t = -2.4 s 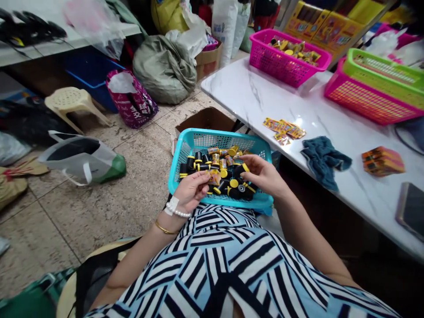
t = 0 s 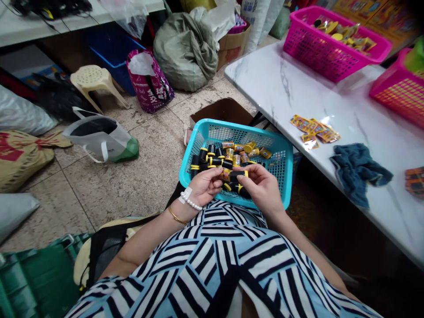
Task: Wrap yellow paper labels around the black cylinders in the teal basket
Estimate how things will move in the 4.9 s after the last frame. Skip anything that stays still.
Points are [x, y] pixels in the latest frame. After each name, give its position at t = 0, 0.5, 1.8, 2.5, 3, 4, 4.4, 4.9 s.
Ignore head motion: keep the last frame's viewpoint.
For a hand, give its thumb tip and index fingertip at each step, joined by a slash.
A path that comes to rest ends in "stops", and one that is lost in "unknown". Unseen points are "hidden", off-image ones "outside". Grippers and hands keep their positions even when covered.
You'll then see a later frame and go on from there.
yellow paper label: [226, 174] [227, 172] [230, 174] [233, 172] [234, 174] [237, 176] [259, 149] hidden
black cylinder with yellow cap: [238, 177] [239, 174] [243, 175] [241, 178] [238, 176] [239, 177] [260, 149] hidden
left hand: [224, 169]/[223, 172] [223, 169]/[224, 171] [227, 170]/[225, 164] [239, 172]/[237, 172] [235, 168]/[234, 172] [236, 165]/[235, 173] [241, 168]/[238, 168] [236, 166]/[234, 169]
right hand: [237, 176]/[242, 173] [236, 179]/[244, 171] [235, 182]/[242, 171] [242, 182]/[241, 172] [240, 181]/[241, 173] [240, 183]/[238, 173] [255, 159]/[257, 147] [277, 159]/[274, 157]

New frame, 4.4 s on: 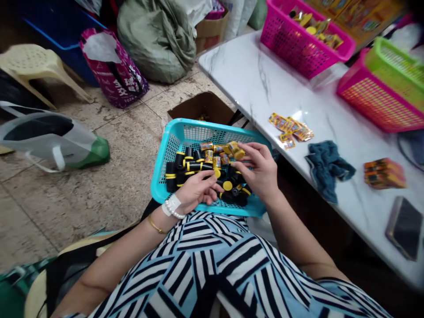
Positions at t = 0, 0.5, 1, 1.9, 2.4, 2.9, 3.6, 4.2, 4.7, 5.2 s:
yellow paper label: hidden hidden [289, 134] [216, 169] [211, 177] [209, 177] [210, 185] [204, 176] stops
black cylinder with yellow cap: hidden hidden hidden hidden hidden hidden hidden [235, 179] [220, 177] [215, 181]
left hand: [219, 177]/[217, 174] [213, 175]/[213, 176] [211, 172]/[210, 174] [220, 183]/[220, 172] [214, 177]/[209, 178] [205, 175]/[200, 178] [210, 183]/[207, 186] [203, 173]/[202, 175] stops
right hand: [234, 166]/[236, 152] [256, 163]/[254, 161] [277, 144]/[285, 135] [222, 177]/[218, 171] [219, 178]/[218, 175] [216, 179]/[216, 186] [237, 167]/[234, 173] [234, 181]/[230, 175] [226, 177]/[225, 170] [221, 187]/[218, 178]

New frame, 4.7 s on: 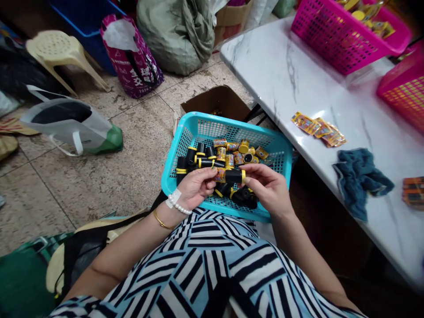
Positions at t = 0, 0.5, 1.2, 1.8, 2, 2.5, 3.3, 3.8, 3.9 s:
yellow paper label: [221, 175] [219, 176] [223, 174] [222, 175] [222, 175] [221, 180] [249, 182] [242, 185] [246, 184]
black cylinder with yellow cap: [235, 177] [230, 181] [237, 178] [235, 180] [235, 179] [235, 184] [258, 185] [245, 186] [248, 185]
left hand: [219, 172]/[220, 172] [218, 170]/[218, 174] [220, 171]/[222, 170] [219, 170]/[221, 174] [221, 171]/[221, 174] [225, 178]/[220, 179] [232, 181]/[224, 173] [247, 191]/[238, 181] [249, 181]/[243, 175]
right hand: [242, 177]/[242, 170] [236, 188]/[233, 178] [240, 184]/[245, 174] [236, 184]/[239, 177] [236, 183]/[237, 175] [237, 189]/[239, 178] [258, 190]/[261, 179] [246, 195]/[247, 176] [246, 192]/[248, 175]

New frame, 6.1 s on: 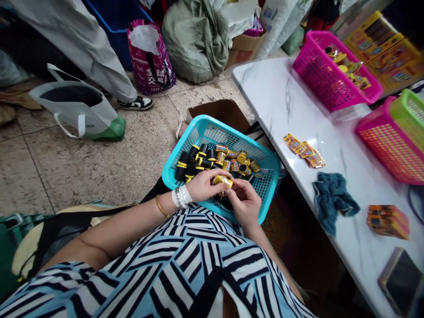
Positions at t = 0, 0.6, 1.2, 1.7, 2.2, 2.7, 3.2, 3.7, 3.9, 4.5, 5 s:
yellow paper label: [223, 181] [225, 178] [226, 180] [221, 180] [222, 182] [223, 187] [223, 191] [242, 171] [261, 160] hidden hidden
black cylinder with yellow cap: [224, 181] [226, 179] [227, 180] [222, 181] [224, 183] [224, 187] [224, 192] [242, 173] [261, 160] hidden hidden
yellow paper label: hidden hidden hidden hidden hidden hidden hidden hidden hidden [302, 138] [280, 142]
left hand: [230, 184]/[229, 180] [230, 183]/[230, 174] [228, 186]/[233, 173] [226, 182]/[226, 179] [227, 184]/[224, 182] [229, 177]/[225, 180] [228, 181]/[225, 187] [228, 177]/[228, 178] [226, 181]/[227, 181] stops
right hand: [228, 191]/[231, 183] [230, 185]/[232, 180] [232, 184]/[232, 180] [226, 189]/[230, 181] [227, 189]/[229, 184] [228, 187]/[226, 177] [228, 193]/[229, 189] [242, 180]/[246, 169] [269, 171]/[272, 159] [299, 148]/[298, 147] [277, 146]/[278, 145]

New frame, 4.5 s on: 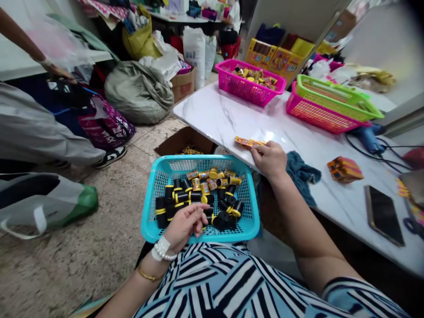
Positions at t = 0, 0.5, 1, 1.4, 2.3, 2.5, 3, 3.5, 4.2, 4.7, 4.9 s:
yellow paper label: [250, 142] [236, 153] [237, 155] [199, 207] [206, 210] [207, 210] [197, 217] [211, 210] [199, 217] [201, 209] [205, 205]
black cylinder with yellow cap: hidden hidden hidden hidden hidden hidden hidden hidden hidden [233, 208] [225, 204]
left hand: [205, 211]/[209, 210] [202, 210]/[207, 210] [200, 192]/[203, 196] [203, 205]/[201, 210] [194, 215]/[196, 220] [196, 214]/[200, 217] [195, 211]/[195, 216] [206, 213]/[206, 214] [198, 213]/[199, 217] [201, 208]/[200, 210] [205, 205]/[202, 207]
right hand: [252, 151]/[252, 150] [235, 158]/[236, 156] [234, 164]/[234, 168] [205, 218]/[205, 213] [208, 201]/[210, 213] [210, 202]/[210, 212] [206, 209]/[198, 202] [220, 205]/[218, 201] [220, 209]/[214, 204] [233, 214]/[230, 208] [230, 204]/[227, 199]

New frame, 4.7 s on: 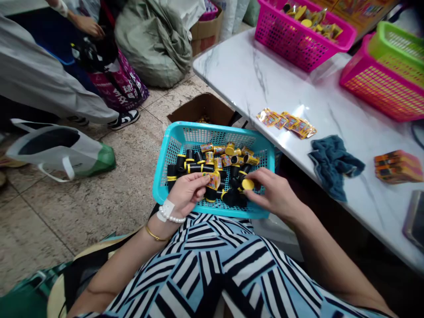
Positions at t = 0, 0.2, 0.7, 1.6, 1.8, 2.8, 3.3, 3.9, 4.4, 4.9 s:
black cylinder with yellow cap: [247, 185] [240, 180] [232, 175] [229, 182] [231, 180] [224, 183] [222, 182] [223, 180] [220, 185] [221, 186]
left hand: [214, 179]/[212, 181] [218, 177]/[214, 178] [217, 172]/[215, 174] [216, 174]/[215, 179] [217, 175]/[215, 180] [224, 184]/[225, 181] [230, 184]/[229, 178] [229, 180]/[227, 178] [219, 174]/[220, 184] [222, 178]/[220, 189]
right hand: [246, 191]/[244, 184] [247, 181]/[244, 174] [235, 177]/[239, 173] [229, 187]/[235, 177] [232, 185]/[238, 176] [229, 190]/[227, 176] [228, 191]/[229, 180] [226, 189]/[231, 180] [226, 192]/[225, 178] [226, 188]/[226, 185]

